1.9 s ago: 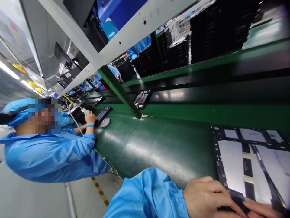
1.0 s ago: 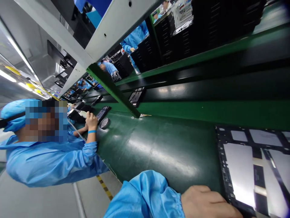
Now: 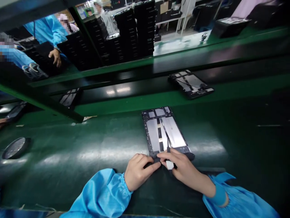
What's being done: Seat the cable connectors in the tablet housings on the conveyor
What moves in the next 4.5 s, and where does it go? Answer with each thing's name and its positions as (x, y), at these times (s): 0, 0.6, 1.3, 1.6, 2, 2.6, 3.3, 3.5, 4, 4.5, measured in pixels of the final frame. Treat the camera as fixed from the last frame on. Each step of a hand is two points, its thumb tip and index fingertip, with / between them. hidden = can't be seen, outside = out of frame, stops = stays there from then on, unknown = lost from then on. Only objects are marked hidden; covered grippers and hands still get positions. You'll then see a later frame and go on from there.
black tweezers with white label: (169, 163) (169, 164) (170, 163) (191, 161) (183, 167) (187, 166) (187, 174) (181, 179) (183, 174) (168, 143)
left hand: (155, 166)/(160, 163) (154, 166)/(159, 163) (154, 168)/(161, 164) (157, 169)/(160, 162) (157, 169)/(160, 162) (152, 167)/(159, 163) (157, 195)/(164, 191) (161, 203)/(170, 200) (162, 203)/(170, 200) (154, 168)/(156, 164)
right hand: (169, 162)/(157, 156) (166, 161)/(157, 157) (168, 160)/(157, 154) (177, 158)/(167, 151) (173, 164)/(169, 164) (176, 164)/(170, 161) (173, 176)/(173, 176) (171, 182)/(174, 185) (172, 174)/(176, 178) (158, 148)/(164, 148)

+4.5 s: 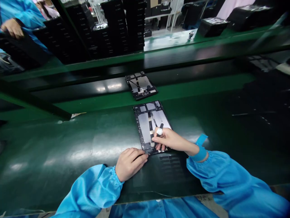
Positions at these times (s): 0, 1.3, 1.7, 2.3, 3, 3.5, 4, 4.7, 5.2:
open tablet housing with silver battery: (153, 126) (153, 126) (153, 126) (153, 126) (153, 126) (153, 126) (154, 105) (137, 81) (137, 81)
open tablet housing with curved black cable: (141, 85) (141, 85) (141, 85) (141, 85) (141, 85) (141, 85) (141, 85) (102, 90) (108, 104)
black tweezers with white label: (158, 134) (158, 135) (159, 134) (169, 138) (168, 138) (171, 135) (184, 139) (165, 129) (168, 126)
left hand: (146, 159)/(148, 155) (145, 158)/(148, 154) (143, 158)/(150, 154) (145, 158)/(150, 154) (147, 159)/(152, 153) (146, 160)/(151, 152) (151, 129)/(152, 121) (91, 94)/(89, 98) (94, 106)/(93, 107)
right hand: (149, 140)/(154, 140) (150, 142)/(155, 141) (152, 140)/(156, 140) (159, 141)/(162, 142) (159, 141)/(162, 143) (160, 137)/(165, 139) (173, 136)/(171, 135) (159, 127)/(155, 129) (164, 123)/(157, 123)

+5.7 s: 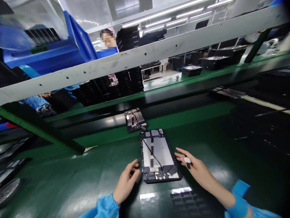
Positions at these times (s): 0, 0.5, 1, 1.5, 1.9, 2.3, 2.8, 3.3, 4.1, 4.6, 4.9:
black tweezers with white label: (187, 161) (192, 165) (167, 181) (167, 182) (167, 182) (167, 182) (180, 185) (184, 182) (183, 180) (179, 189) (178, 187)
left hand: (141, 171)/(139, 162) (150, 188)/(148, 169) (154, 184)/(156, 178) (157, 187)/(157, 186) (152, 191)/(156, 183) (151, 193)/(159, 185) (155, 192)/(158, 184) (153, 192)/(158, 184) (163, 214)/(171, 205) outside/(170, 217) outside/(172, 215)
right hand: (179, 158)/(175, 149) (184, 166)/(181, 152) (161, 179)/(153, 174) (163, 180)/(154, 173) (163, 180)/(154, 172) (163, 179)/(153, 170) (170, 183)/(166, 180) (177, 180)/(176, 182) (170, 182)/(169, 181) (170, 194)/(172, 197) (169, 191)/(173, 194)

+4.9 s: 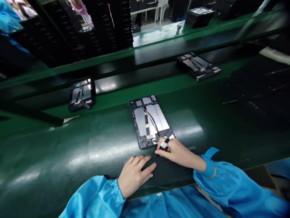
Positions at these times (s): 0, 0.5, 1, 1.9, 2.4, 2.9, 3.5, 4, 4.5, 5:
black tweezers with white label: (163, 146) (167, 144) (152, 128) (152, 128) (154, 127) (163, 129) (163, 130) (162, 130) (162, 130) (174, 122)
left hand: (152, 173)/(156, 164) (152, 173)/(156, 164) (140, 153)/(143, 149) (140, 153)/(143, 149) (139, 153)/(146, 147) (139, 152)/(145, 147) (140, 152)/(145, 147) (140, 152)/(147, 145) (144, 151)/(149, 144) (137, 154)/(144, 146)
right hand: (156, 150)/(158, 151) (158, 146)/(161, 149) (143, 134)/(148, 135) (144, 133)/(148, 134) (147, 131)/(150, 133) (154, 132)/(157, 135) (154, 133)/(157, 135) (154, 133)/(157, 135) (154, 134)/(156, 136) (165, 120)/(166, 125)

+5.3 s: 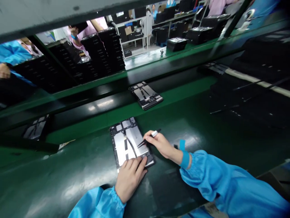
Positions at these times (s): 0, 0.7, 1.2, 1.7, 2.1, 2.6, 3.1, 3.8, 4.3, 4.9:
open tablet housing with curved black cable: (130, 145) (86, 113) stops
open tablet housing with straight black cable: (145, 95) (141, 97) (141, 111) (147, 141) (148, 143) (147, 140) stops
black tweezers with white label: (151, 136) (158, 100) (159, 111) (174, 146) (178, 153) (169, 165) (157, 164) (156, 164) (156, 167) (155, 169)
left hand: (146, 170)/(146, 158) (128, 119)/(130, 108) (128, 122)/(129, 117) (142, 172)/(133, 151) (143, 175)/(136, 156) (141, 166)/(142, 158) (143, 166)/(145, 164) (145, 169)/(145, 166) (145, 172)/(145, 172) (139, 179)/(145, 171)
right hand: (145, 137)/(144, 139) (158, 102)/(158, 95) (154, 111)/(154, 105) (170, 161)/(164, 136) (173, 162)/(167, 143) (162, 164)/(153, 154) (148, 164)/(143, 161) (148, 164)/(144, 161) (149, 169)/(143, 166) (151, 168)/(143, 166)

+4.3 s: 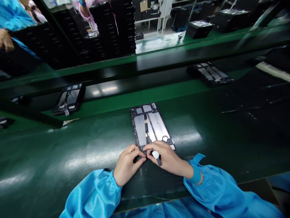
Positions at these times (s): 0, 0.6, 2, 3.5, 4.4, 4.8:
black tweezers with white label: (156, 154) (155, 156) (165, 158) (168, 155) (164, 159) (164, 158)
left hand: (144, 157)/(144, 157) (138, 163)/(144, 156) (140, 162)/(146, 155) (146, 181)/(154, 176) stops
right hand: (149, 155)/(144, 151) (150, 155)/(143, 151) (158, 158)/(153, 155) (159, 161)/(159, 163) (155, 162)/(158, 162) (157, 162)/(160, 164)

